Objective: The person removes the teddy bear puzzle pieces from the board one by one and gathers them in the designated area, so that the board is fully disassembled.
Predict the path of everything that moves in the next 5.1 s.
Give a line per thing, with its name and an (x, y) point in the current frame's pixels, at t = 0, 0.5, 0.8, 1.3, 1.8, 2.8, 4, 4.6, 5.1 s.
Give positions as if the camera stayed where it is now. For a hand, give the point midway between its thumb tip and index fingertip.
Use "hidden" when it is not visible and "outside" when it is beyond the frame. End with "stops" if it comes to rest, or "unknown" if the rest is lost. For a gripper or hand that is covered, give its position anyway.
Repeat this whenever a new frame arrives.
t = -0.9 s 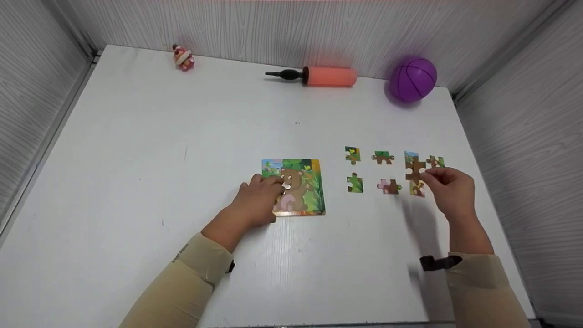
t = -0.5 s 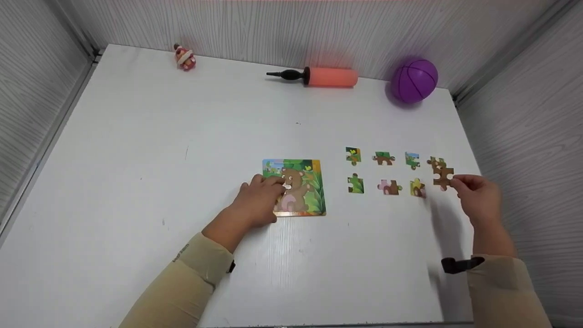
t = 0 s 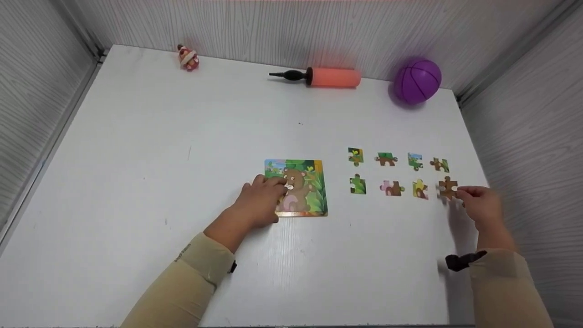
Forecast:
green, yellow and brown puzzle piece: (287, 183) (287, 183) (287, 183) (287, 183) (287, 183) (286, 185) (294, 190) (347, 191) (362, 204)
right hand: (453, 186) (449, 188) (450, 187) (444, 172) (366, 155) (286, 184) (299, 180) (352, 185) (367, 198)

